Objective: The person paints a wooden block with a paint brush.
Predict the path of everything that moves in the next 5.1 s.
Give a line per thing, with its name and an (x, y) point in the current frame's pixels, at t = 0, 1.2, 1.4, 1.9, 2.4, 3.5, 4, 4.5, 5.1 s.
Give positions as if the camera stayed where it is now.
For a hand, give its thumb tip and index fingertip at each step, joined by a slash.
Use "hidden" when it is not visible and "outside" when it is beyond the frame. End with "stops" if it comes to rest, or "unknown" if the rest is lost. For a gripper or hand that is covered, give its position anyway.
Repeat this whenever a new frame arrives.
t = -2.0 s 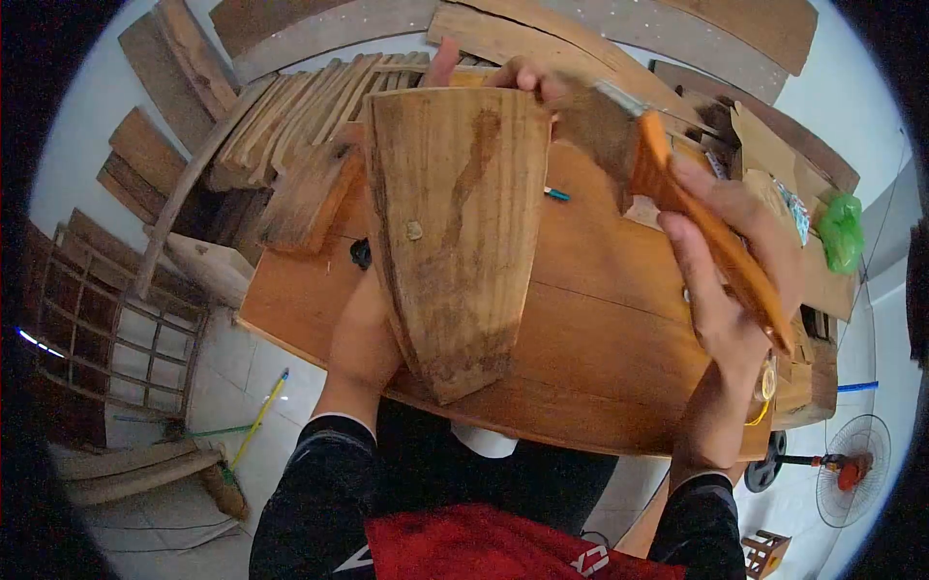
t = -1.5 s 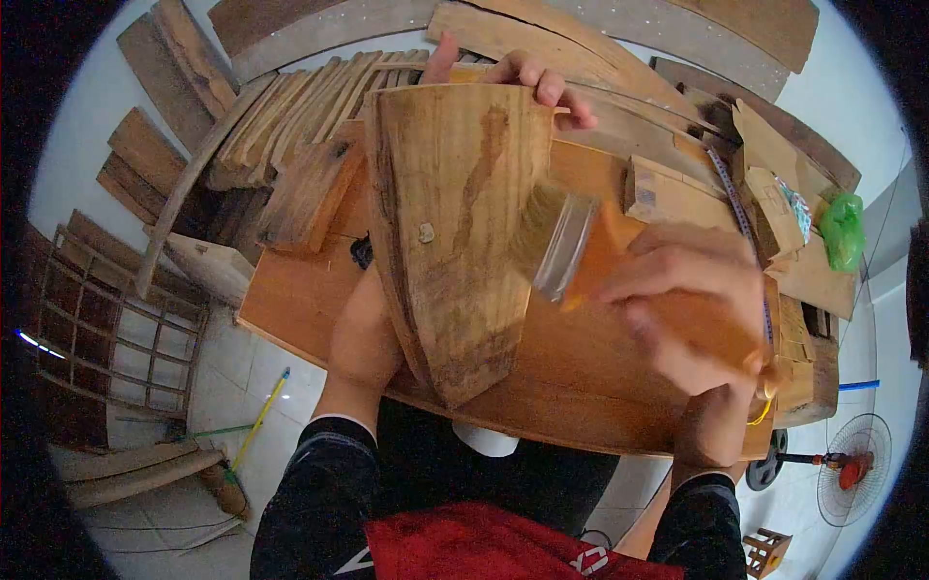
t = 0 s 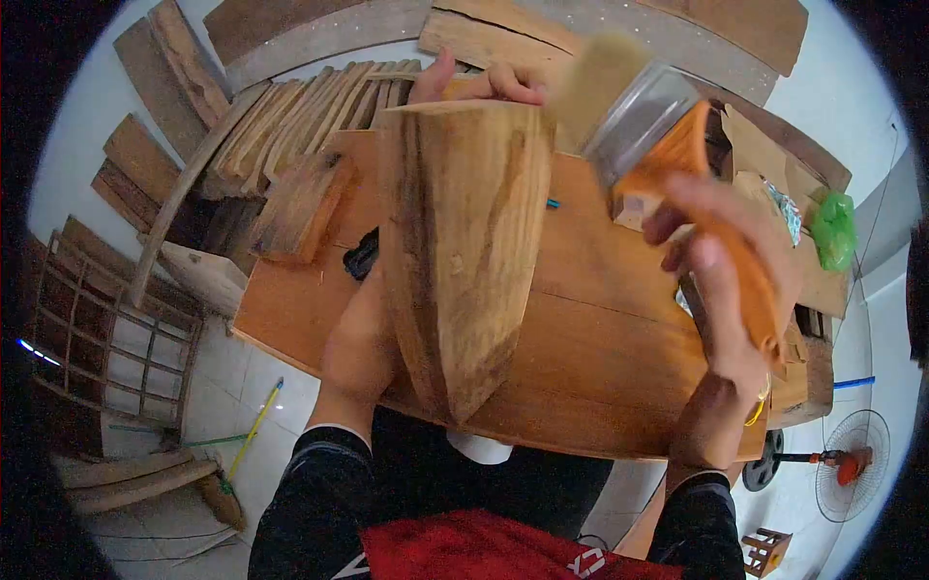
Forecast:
wooden block: (464, 244) (449, 247) (464, 241) (500, 236) (496, 233) (486, 231) stops
orange-handled paint brush: (679, 162) (619, 214) (587, 245) (599, 275) (547, 258) (592, 199) (575, 229) (581, 268) (563, 253)
left hand: (433, 56)/(508, 104) (287, 128)/(530, 87) (396, 74)/(518, 91) (503, 51)/(577, 103) (452, 37)/(562, 81) (435, 57)/(503, 74) (462, 59)/(545, 91) (433, 53)/(549, 90) (456, 57)/(533, 86)
right hand: (663, 273)/(634, 224) (638, 294)/(632, 239) (605, 301)/(609, 218) (666, 261)/(637, 214) (599, 320)/(583, 288) (609, 252)/(594, 212) (583, 301)/(582, 272) (613, 301)/(611, 288) (595, 321)/(596, 301)

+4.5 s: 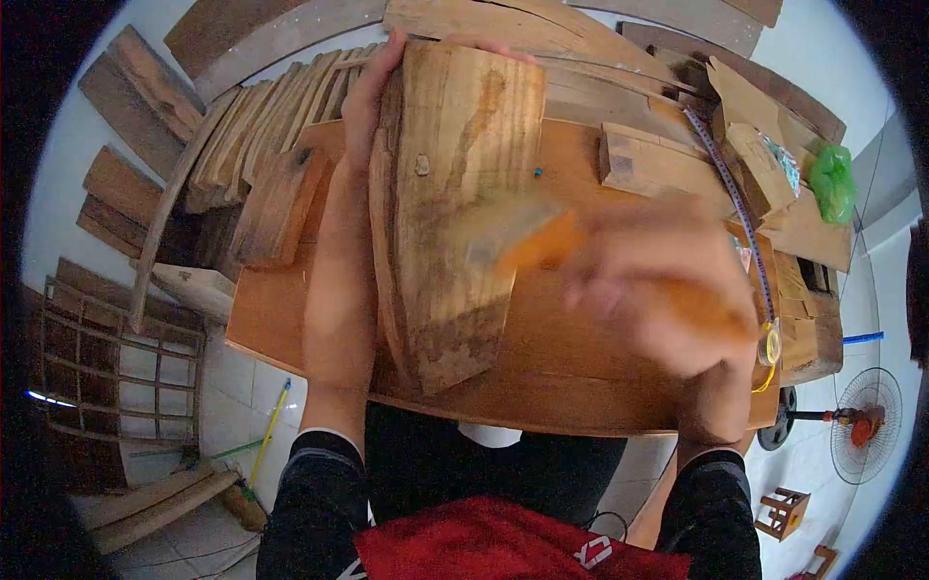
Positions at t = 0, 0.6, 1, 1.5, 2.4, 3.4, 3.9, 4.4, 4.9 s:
wooden block: (454, 207) (457, 214) (459, 208) (462, 208) (468, 221) (509, 280) (518, 281) stops
orange-handled paint brush: (559, 244) (537, 228) (535, 321) (502, 286) (515, 282) (557, 200) (537, 153) (567, 159) (553, 213)
left hand: (369, 28)/(507, 47) (398, 27)/(491, 46) (370, 29)/(446, 33) (394, 39)/(428, 61) (450, 56)/(484, 70) (413, 154)/(479, 163) (428, 150)/(490, 163) stops
right hand: (599, 280)/(598, 264) (580, 305)/(582, 279) (583, 377)/(568, 354) (538, 363)/(519, 336) (543, 319)/(537, 308) (561, 194)/(549, 202) (557, 162)/(545, 172) (596, 139)/(580, 154) (578, 157)/(567, 177)

